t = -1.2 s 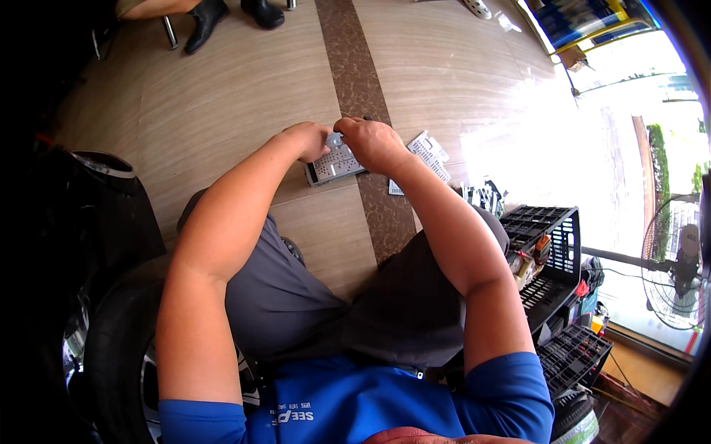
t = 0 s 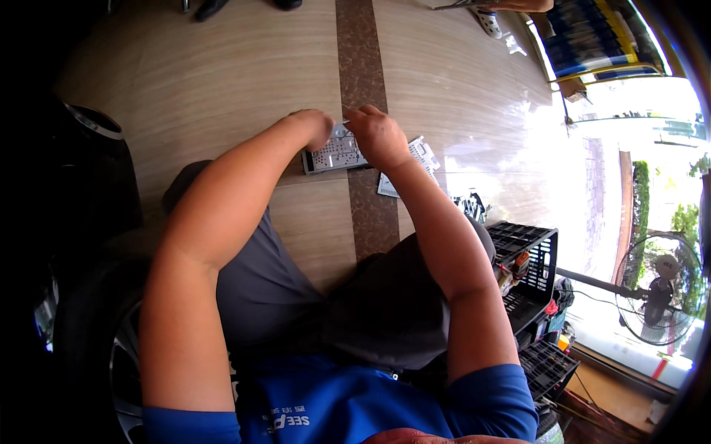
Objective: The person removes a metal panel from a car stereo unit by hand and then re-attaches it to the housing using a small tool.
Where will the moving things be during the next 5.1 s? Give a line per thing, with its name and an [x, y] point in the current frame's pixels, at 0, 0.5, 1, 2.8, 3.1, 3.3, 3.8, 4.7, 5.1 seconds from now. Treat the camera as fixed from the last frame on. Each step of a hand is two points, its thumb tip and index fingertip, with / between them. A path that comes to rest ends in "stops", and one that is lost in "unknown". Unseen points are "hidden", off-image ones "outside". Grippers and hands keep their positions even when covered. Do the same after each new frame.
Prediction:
left hand: [322, 143]/[322, 134] [319, 141]/[324, 132] [318, 139]/[320, 136] [330, 136]/[335, 138] [327, 135]/[330, 135] [336, 137]/[338, 137] [329, 134]/[336, 137] [329, 135]/[335, 137] [335, 137]/[337, 139]
right hand: [355, 127]/[350, 123] [355, 127]/[357, 125] [354, 131]/[348, 128] [347, 120]/[346, 115] stops

